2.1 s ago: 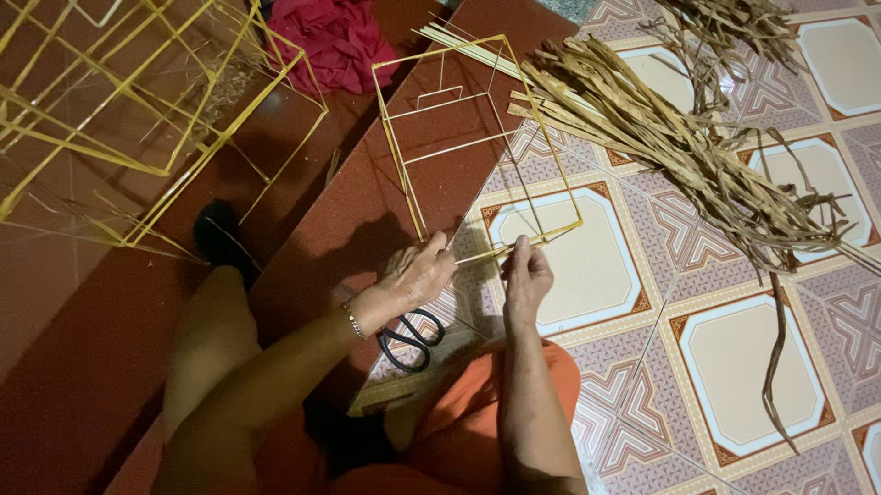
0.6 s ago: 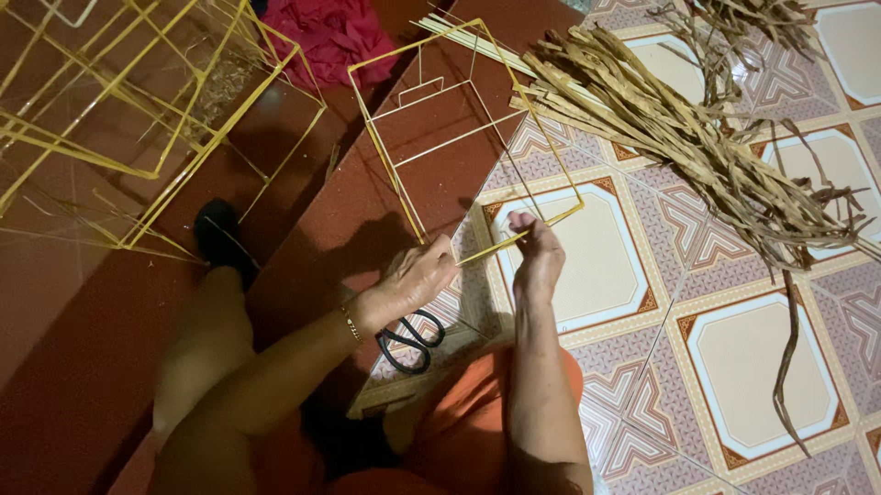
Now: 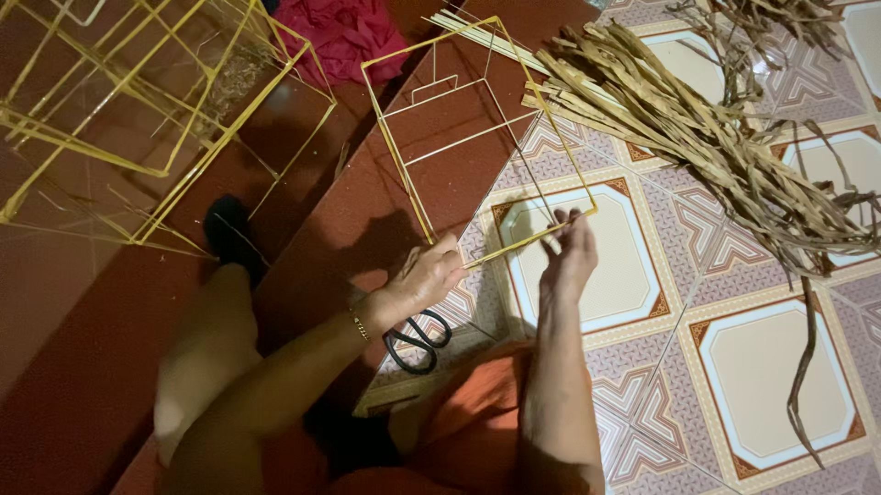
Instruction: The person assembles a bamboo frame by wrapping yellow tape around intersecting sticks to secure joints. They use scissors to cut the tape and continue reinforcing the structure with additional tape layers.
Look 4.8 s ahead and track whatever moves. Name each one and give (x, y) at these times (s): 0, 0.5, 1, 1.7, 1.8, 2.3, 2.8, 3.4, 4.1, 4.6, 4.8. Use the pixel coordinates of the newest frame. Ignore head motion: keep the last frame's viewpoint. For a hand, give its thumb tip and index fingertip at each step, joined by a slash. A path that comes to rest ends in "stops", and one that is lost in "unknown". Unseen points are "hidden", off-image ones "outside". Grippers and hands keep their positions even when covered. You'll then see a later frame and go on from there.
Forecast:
small box-shaped stick frame with yellow tape: (476, 144) (475, 148) (476, 149) (478, 149) (481, 150) (488, 164) (491, 174) (499, 178) (510, 191) stops
roll of yellow tape: (413, 266) (416, 263) (416, 266) (434, 276) (436, 275) (454, 291) (503, 279) (503, 275) (375, 240) (324, 172) (326, 171)
left hand: (465, 272)/(452, 271) (465, 275)/(449, 272) (456, 266)/(455, 261) (431, 290)/(421, 283) (431, 291)/(416, 298) (468, 317)/(459, 312) (514, 300)/(499, 296) (500, 274)/(486, 284) (368, 225)/(368, 231) (380, 194)/(353, 183) (380, 190)/(361, 176)
right hand: (579, 221)/(567, 218) (517, 242)/(503, 241) (474, 254)/(459, 261) (479, 247)/(464, 244) (478, 246)/(466, 252) (519, 247)/(508, 262) (555, 271)/(548, 265) (570, 281)/(572, 274) (591, 289)/(594, 284) stops

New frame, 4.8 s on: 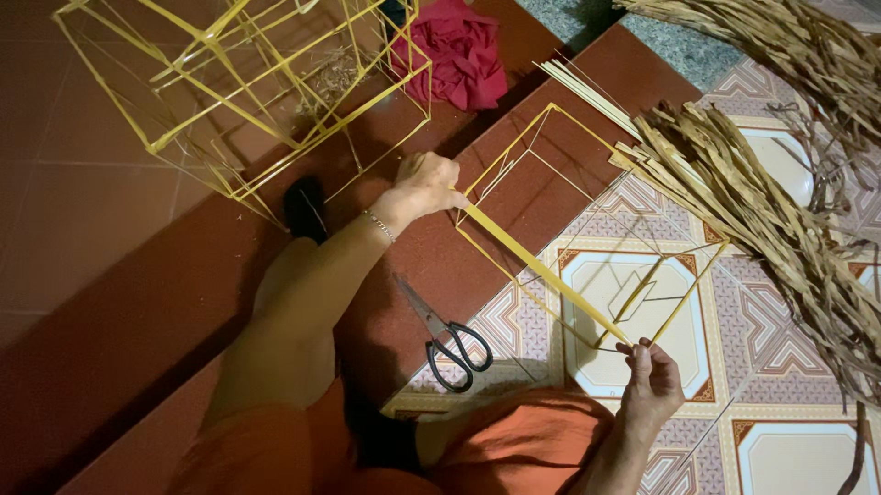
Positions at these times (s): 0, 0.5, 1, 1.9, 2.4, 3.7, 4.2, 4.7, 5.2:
small box-shaped stick frame with yellow tape: (589, 231) (581, 232) (567, 225) (563, 226) (560, 220) (573, 217) (567, 215) (564, 219) (557, 220)
roll of yellow tape: (420, 175) (433, 192) (413, 266) (419, 284) (420, 283) (420, 290) (422, 285) hidden hidden
left hand: (463, 204)/(450, 187) (463, 217)/(457, 209) (460, 285)/(448, 281) (466, 302)/(451, 291) (466, 302)/(452, 287) (467, 300)/(452, 302) (469, 296)/(469, 292) (476, 302)/(469, 299) (465, 308)/(456, 305)
right hand: (641, 348)/(644, 345) (650, 347)/(652, 345) (672, 300)/(672, 308) (636, 286)/(640, 275) (627, 285)/(609, 282) (652, 281)/(648, 276) (600, 283)/(601, 275) (607, 285)/(610, 270) (630, 281)/(621, 274)

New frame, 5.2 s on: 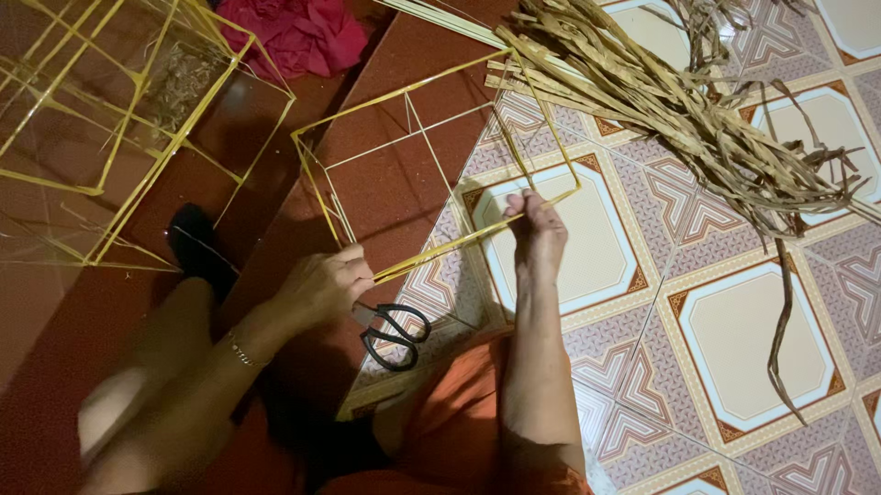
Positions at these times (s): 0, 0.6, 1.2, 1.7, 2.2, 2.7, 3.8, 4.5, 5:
small box-shaped stick frame with yellow tape: (436, 162) (433, 169) (436, 164) (432, 153) (438, 140) (438, 141) (443, 165) (442, 170) (440, 174)
roll of yellow tape: hidden hidden hidden (317, 264) (347, 268) (347, 269) (376, 267) (383, 259) (390, 271)
left hand: (373, 285)/(363, 285) (358, 275)/(351, 277) (356, 267)/(345, 269) (374, 261)/(362, 263) (392, 264)/(389, 265) (391, 274)/(389, 268) (415, 270)/(418, 261) (413, 265)/(409, 254) (419, 269)/(424, 243)
right hand: (531, 199)/(522, 194) (566, 196)/(552, 199) (495, 216)/(488, 210) (470, 226)/(482, 211) (465, 218)/(457, 208) (465, 220)/(462, 214) (432, 256)/(433, 240) (436, 239)/(435, 245) (445, 248)/(442, 253)

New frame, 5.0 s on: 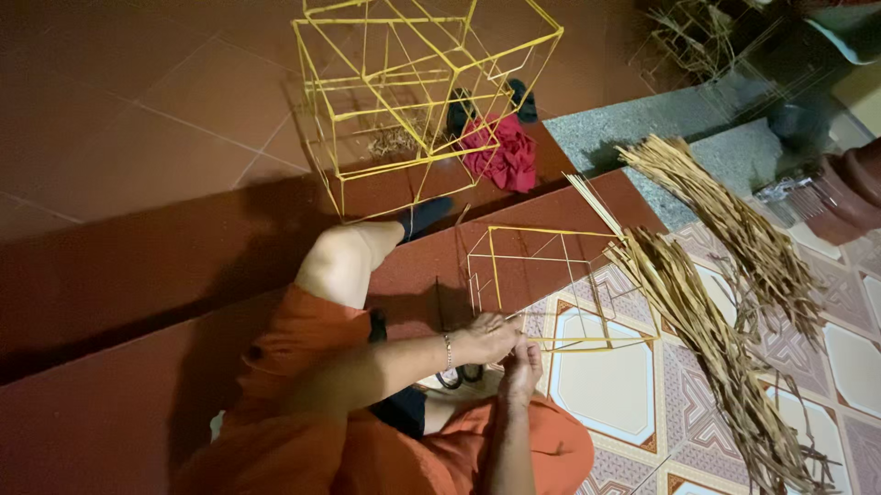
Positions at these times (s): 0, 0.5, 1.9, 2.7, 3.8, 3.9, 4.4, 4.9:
black-handled scissors: (456, 366) (456, 366) (458, 354) (488, 386) (499, 354) (497, 358) (541, 400) outside
left hand: (510, 337)/(519, 323) (513, 348)/(517, 342) (487, 316)/(489, 314) (482, 317)/(481, 319) (488, 323)/(486, 325) (485, 323)/(485, 325) (471, 331)/(469, 333) (503, 334)/(500, 334)
right hand: (523, 338)/(517, 341) (531, 340)/(524, 347) (457, 372)/(468, 356) (488, 410)/(492, 392) (513, 378)/(496, 402) (505, 377)/(495, 394) (537, 425)/(546, 408) outside

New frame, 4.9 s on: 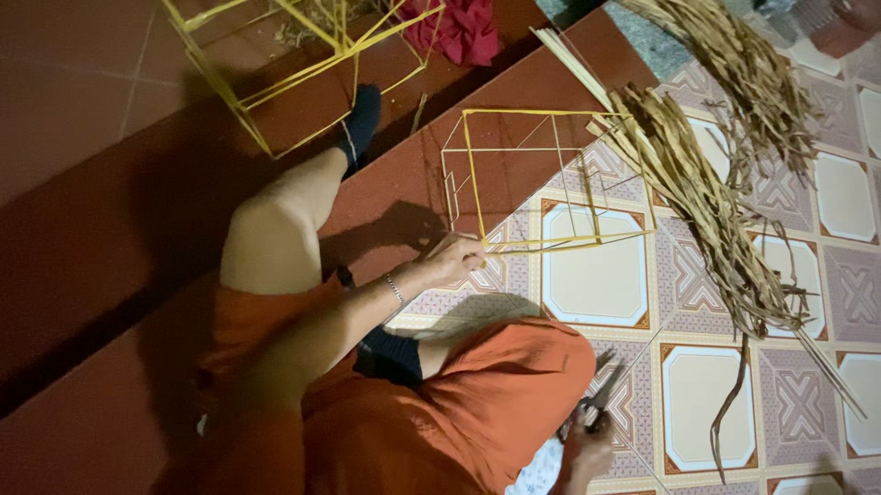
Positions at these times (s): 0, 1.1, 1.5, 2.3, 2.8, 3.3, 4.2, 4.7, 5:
small box-shaped stick frame with yellow tape: (548, 180) (570, 192) (630, 167) (634, 191) (634, 191) (634, 191) (607, 188) stops
roll of yellow tape: hidden (548, 245) (517, 216) (580, 251) (597, 271) (617, 260) (637, 243) (591, 204) (541, 178)
black-handled scissors: (596, 403) (670, 428) stops
left hand: (484, 259)/(481, 259) (596, 212)/(596, 206) (532, 183)/(538, 185) (605, 257)/(614, 250) (613, 280)/(627, 275) (616, 273)/(628, 262) (646, 248)/(646, 248) (604, 184)/(599, 192) (565, 164)/(554, 162)
right hand: (576, 404)/(599, 411) (576, 274)/(568, 270) (733, 242)/(721, 242) (662, 283)/(664, 269) (644, 290)/(653, 291) (688, 263)/(687, 275) (683, 247)/(703, 246) stops

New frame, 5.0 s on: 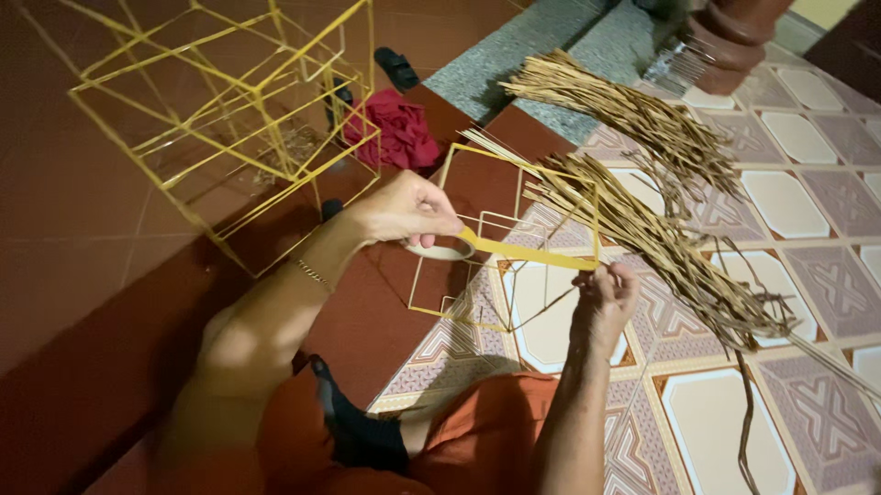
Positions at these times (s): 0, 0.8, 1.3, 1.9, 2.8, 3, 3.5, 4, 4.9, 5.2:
roll of yellow tape: (442, 243) (381, 213) (385, 224) (397, 259) (404, 262) (399, 263) hidden hidden hidden hidden
left hand: (455, 228)/(450, 229) (437, 225)/(434, 212) (444, 236)/(433, 236) (455, 265)/(457, 260) (463, 269)/(457, 269) (456, 273)/(461, 270) (469, 272)/(459, 270) (468, 272)/(457, 268) (464, 278)/(453, 271) (466, 281)/(455, 278)
right hand: (602, 270)/(616, 266) (601, 274)/(607, 270) (584, 268)/(580, 269) (571, 269)/(577, 262) (532, 263)/(528, 248) (531, 251)/(516, 248) (571, 253)/(552, 251) (576, 258)/(571, 241) (592, 246)/(572, 248) (606, 245)/(591, 234)

